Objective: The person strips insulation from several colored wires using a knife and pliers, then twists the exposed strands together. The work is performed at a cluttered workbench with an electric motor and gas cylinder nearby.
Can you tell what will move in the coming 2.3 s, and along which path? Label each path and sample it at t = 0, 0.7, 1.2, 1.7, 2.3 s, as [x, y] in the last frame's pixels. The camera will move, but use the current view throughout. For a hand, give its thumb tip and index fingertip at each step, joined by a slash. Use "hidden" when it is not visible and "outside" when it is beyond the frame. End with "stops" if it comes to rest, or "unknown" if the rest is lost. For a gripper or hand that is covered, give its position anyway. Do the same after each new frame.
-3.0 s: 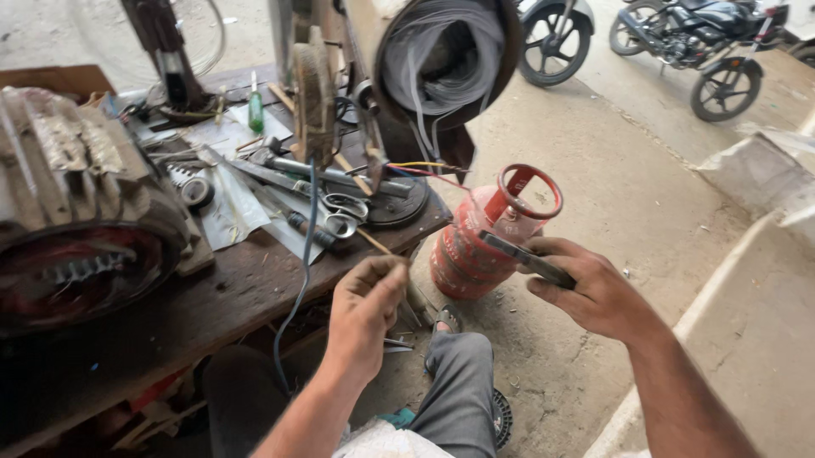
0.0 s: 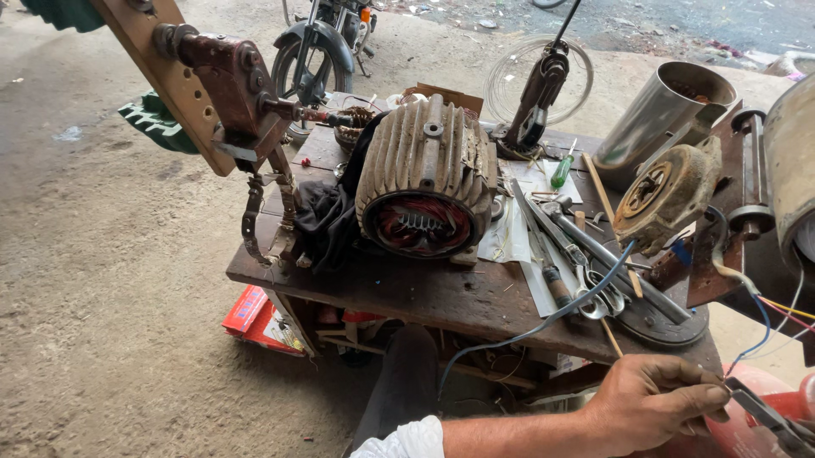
metal pliers: hidden hidden outside [783, 450] [757, 423]
thin blue lead wire: [760, 338] [762, 330] [746, 349] [730, 367] [731, 366]
left hand: [720, 391]/[720, 401] [720, 393]/[719, 397] [708, 406]/[716, 402] [698, 414]/[708, 415] [697, 410]/[706, 414]

